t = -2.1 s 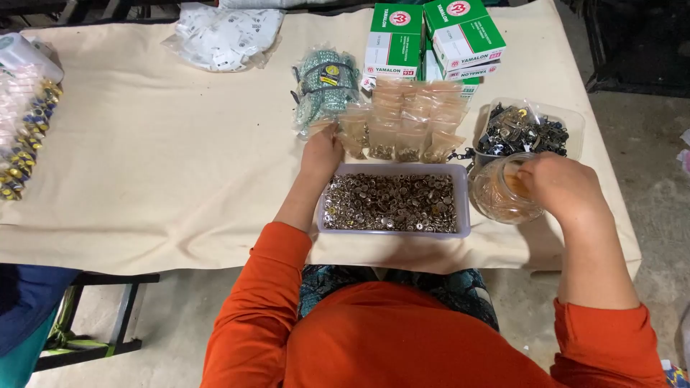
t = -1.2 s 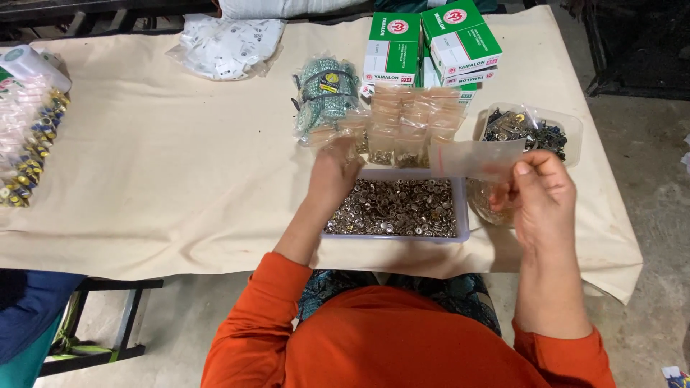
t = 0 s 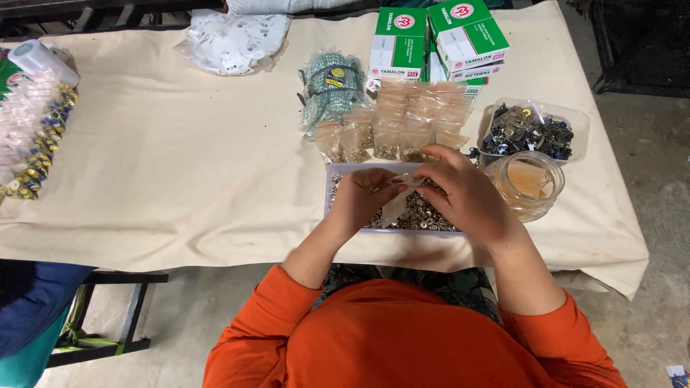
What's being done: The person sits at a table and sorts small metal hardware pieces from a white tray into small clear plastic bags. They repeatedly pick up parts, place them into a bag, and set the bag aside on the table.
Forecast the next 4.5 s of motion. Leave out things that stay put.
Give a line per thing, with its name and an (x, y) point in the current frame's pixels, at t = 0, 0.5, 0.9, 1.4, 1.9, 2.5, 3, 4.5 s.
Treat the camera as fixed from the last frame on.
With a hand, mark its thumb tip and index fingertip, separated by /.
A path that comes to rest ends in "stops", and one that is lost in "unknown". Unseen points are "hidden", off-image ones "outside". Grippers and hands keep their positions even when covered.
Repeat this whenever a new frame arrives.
small clear zip bag: (398, 198) (400, 189) (397, 191) (399, 206) (393, 224) (385, 231) (365, 179) (388, 184)
left hand: (404, 186)/(400, 180) (407, 199)/(397, 154) (407, 204)/(409, 166) (409, 212)/(417, 189) (406, 222)/(418, 209) (397, 237)/(407, 218) (373, 195)/(371, 165) (407, 198)/(397, 169)
right hand: (423, 189)/(415, 175) (414, 188)/(424, 192) (409, 209)/(405, 186) (409, 204)/(409, 198) (407, 223)/(399, 215) (405, 231)/(389, 222) (400, 208)/(407, 182) (409, 174)/(400, 167)

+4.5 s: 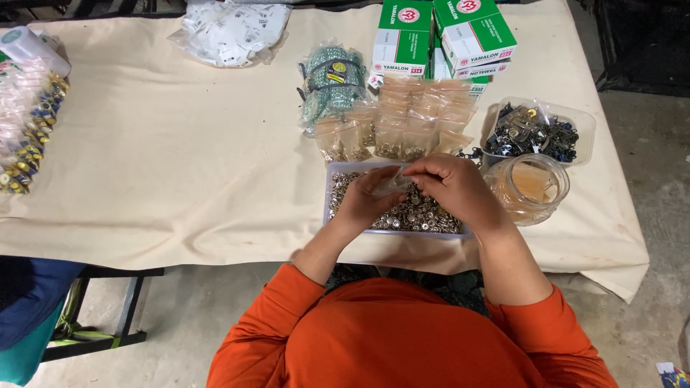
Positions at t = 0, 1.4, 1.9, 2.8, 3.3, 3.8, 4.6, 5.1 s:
small clear zip bag: (391, 185) (397, 192) (390, 186) (380, 191) (387, 192) (389, 195) (390, 200) (390, 200)
left hand: (410, 200)/(401, 170) (415, 203)/(407, 176) (406, 201)/(395, 174) (397, 201)/(386, 177) (405, 205)/(393, 183) (407, 208)/(396, 184) (408, 208)/(400, 185) (410, 211)/(402, 187)
right hand: (414, 177)/(405, 170) (417, 181)/(400, 176) (416, 179)/(408, 172) (406, 200)/(400, 191) (409, 191)/(404, 180) (406, 192)/(400, 183) (405, 196)/(398, 191) (406, 197)/(391, 196)

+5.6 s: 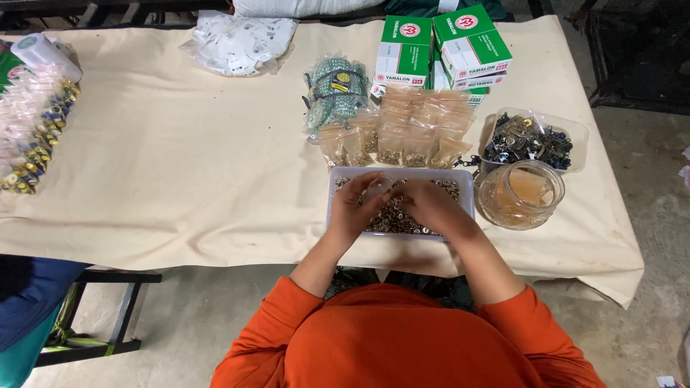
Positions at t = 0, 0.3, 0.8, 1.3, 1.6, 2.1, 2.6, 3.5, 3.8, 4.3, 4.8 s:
small clear zip bag: (375, 191) (359, 179) (368, 185) (382, 189) (387, 192) stops
left hand: (388, 197)/(379, 174) (370, 187)/(361, 160) (380, 192)/(373, 170) (399, 198)/(388, 172) (402, 202)/(391, 178) (409, 206)/(398, 184) (409, 206)/(399, 182) (412, 209)/(402, 183) (411, 206)/(403, 180) (409, 207)/(399, 182) (406, 207)/(396, 183)
right hand: (399, 203)/(389, 193) (343, 224)/(361, 213) (400, 204)/(394, 197) (422, 186)/(418, 176) (415, 186)/(410, 179) (414, 184)/(408, 177) (410, 188)/(404, 176) (415, 192)/(408, 185) (412, 191)/(405, 185) (422, 182)/(415, 177) (408, 222)/(403, 208)

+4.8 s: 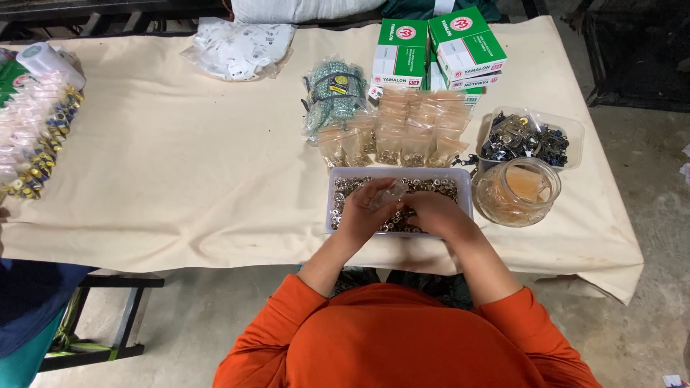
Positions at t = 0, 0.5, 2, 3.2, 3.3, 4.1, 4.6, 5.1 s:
small clear zip bag: (387, 196) (389, 195) (394, 198) (374, 185) (376, 186) (390, 192) stops
left hand: (404, 205)/(394, 181) (407, 205)/(396, 180) (410, 208)/(400, 183) (386, 192)/(378, 166) (391, 193)/(382, 169) (405, 202)/(397, 177) stops
right hand: (408, 220)/(402, 207) (426, 191)/(422, 185) (414, 185)/(410, 179) (397, 208)/(392, 202) (408, 200)/(405, 195) (413, 185)/(411, 176) (411, 186)/(407, 173) (408, 185)/(397, 183)

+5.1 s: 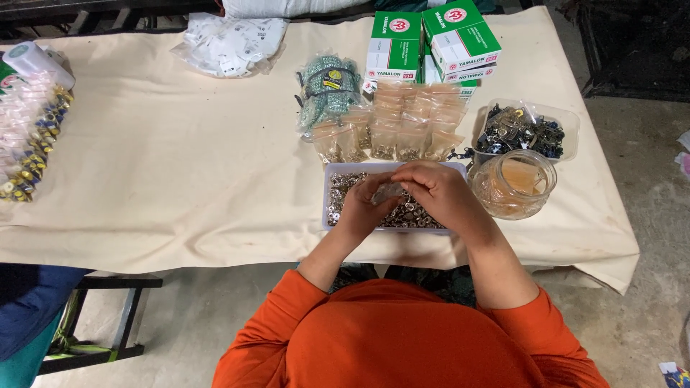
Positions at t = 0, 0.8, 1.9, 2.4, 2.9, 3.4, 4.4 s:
right hand: (403, 180)/(392, 177) (406, 186)/(403, 184) (414, 183)/(407, 177) (412, 197)/(411, 193) (422, 180)/(415, 172) (405, 178)/(398, 170) (418, 208)/(417, 194)

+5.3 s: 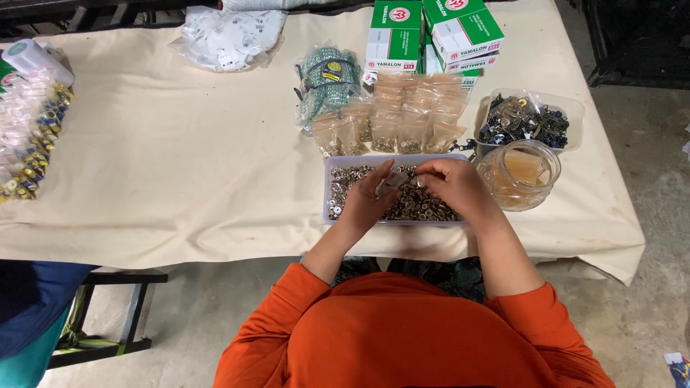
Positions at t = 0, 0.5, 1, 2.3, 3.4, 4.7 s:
small clear zip bag: (390, 182) (391, 185) (392, 183) (338, 137) (312, 131) (314, 133)
left hand: (400, 194)/(392, 159) (402, 196)/(397, 163) (400, 197)/(397, 160) (337, 142)/(345, 138) (297, 135)/(273, 117) (411, 198)/(413, 173)
right hand: (423, 178)/(416, 171) (406, 174)/(399, 169) (413, 187)/(404, 185) (431, 189)/(422, 175) (546, 168)/(546, 159) (559, 148)/(562, 151)

